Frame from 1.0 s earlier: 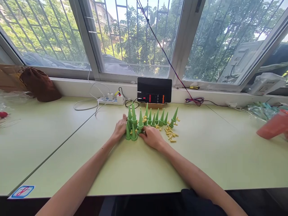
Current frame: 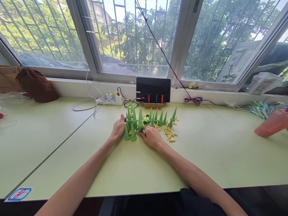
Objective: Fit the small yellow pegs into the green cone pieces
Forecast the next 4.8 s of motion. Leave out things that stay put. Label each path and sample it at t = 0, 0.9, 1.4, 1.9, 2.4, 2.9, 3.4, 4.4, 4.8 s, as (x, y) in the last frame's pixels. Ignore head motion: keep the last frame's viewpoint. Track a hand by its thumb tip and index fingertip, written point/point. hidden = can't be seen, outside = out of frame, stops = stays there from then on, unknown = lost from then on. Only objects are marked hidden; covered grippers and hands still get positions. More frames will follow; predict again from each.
green cone with yellow peg: (147, 119) (147, 119) (147, 119) (147, 115) (145, 111) (143, 108) (142, 110) stops
left hand: (124, 113)/(130, 121) (136, 133)/(138, 136) (164, 148)/(158, 153) (164, 148)/(158, 154) (163, 148)/(157, 154) (163, 148)/(158, 154) (163, 148)/(157, 154) (159, 140)/(156, 146) (155, 136)/(153, 144)
right hand: (140, 133)/(142, 132) (152, 109)/(151, 117) (149, 105)/(150, 105) (146, 113)/(148, 110) (145, 113)/(146, 111) (143, 108)/(143, 106) (142, 106)/(142, 106) (152, 97)/(153, 96) (153, 116)/(156, 116)

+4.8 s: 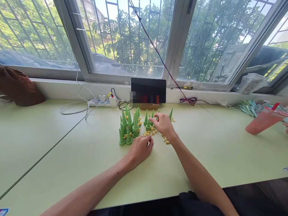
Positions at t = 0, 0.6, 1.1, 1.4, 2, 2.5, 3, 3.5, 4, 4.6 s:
green cone piece: (148, 124) (148, 124) (148, 124) (148, 124) (148, 122) (156, 110) (155, 126) (155, 128) (155, 130) (149, 128)
left hand: (151, 139)/(150, 147) (151, 138)/(152, 134) (153, 135)/(152, 130) (153, 135)/(152, 129) (154, 134)/(152, 130) (154, 135)/(150, 128) (154, 134)/(151, 130) (156, 136)/(153, 127) (156, 136)/(157, 131) (151, 132)/(150, 131)
right hand: (148, 118)/(152, 118) (148, 120)/(148, 123) (149, 120)/(150, 124) (149, 120)/(152, 125) (150, 116)/(150, 120) (159, 109)/(157, 110) (155, 123)/(157, 125) (156, 122)/(159, 125) (154, 122)/(156, 126) (155, 128)/(154, 130)

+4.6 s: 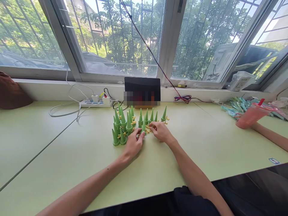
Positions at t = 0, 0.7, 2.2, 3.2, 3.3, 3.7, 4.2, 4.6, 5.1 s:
small yellow peg: hidden (158, 127) (150, 129) stops
right hand: (150, 127)/(149, 129) (161, 130)/(161, 133) (151, 127)/(150, 130) (150, 128)/(153, 130) (150, 128)/(153, 130) (150, 130)/(153, 130) (150, 131)/(153, 132) stops

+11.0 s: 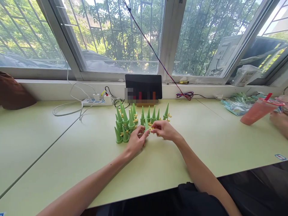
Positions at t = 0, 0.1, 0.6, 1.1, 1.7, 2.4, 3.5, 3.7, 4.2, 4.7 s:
left hand: (151, 130)/(147, 133) (151, 131)/(147, 133) (151, 133)/(149, 131) (149, 129)/(146, 129) (150, 130)/(147, 129) (148, 127)/(146, 129) (151, 130)/(148, 128) (151, 131)/(149, 127) (151, 129)/(148, 130) (150, 130)/(148, 130)
right hand: (152, 131)/(153, 132) (151, 130)/(154, 133) (152, 126)/(156, 134) (150, 128)/(152, 127) (151, 128)/(155, 132) (149, 128)/(150, 128) (152, 124)/(159, 130) (152, 123)/(158, 130) (151, 128)/(152, 128) (152, 129)/(153, 132)

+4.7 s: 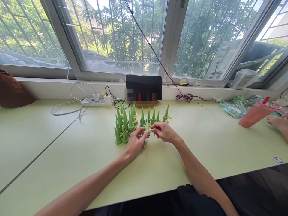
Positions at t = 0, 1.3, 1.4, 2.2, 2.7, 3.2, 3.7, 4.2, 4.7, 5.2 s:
right hand: (152, 130)/(153, 133) (150, 130)/(150, 128) (150, 129)/(149, 128) (150, 128)/(151, 129) (152, 126)/(156, 132) (151, 124)/(157, 132) (150, 126)/(152, 127) (150, 129)/(152, 132) (151, 129)/(155, 136) (149, 126)/(157, 133)

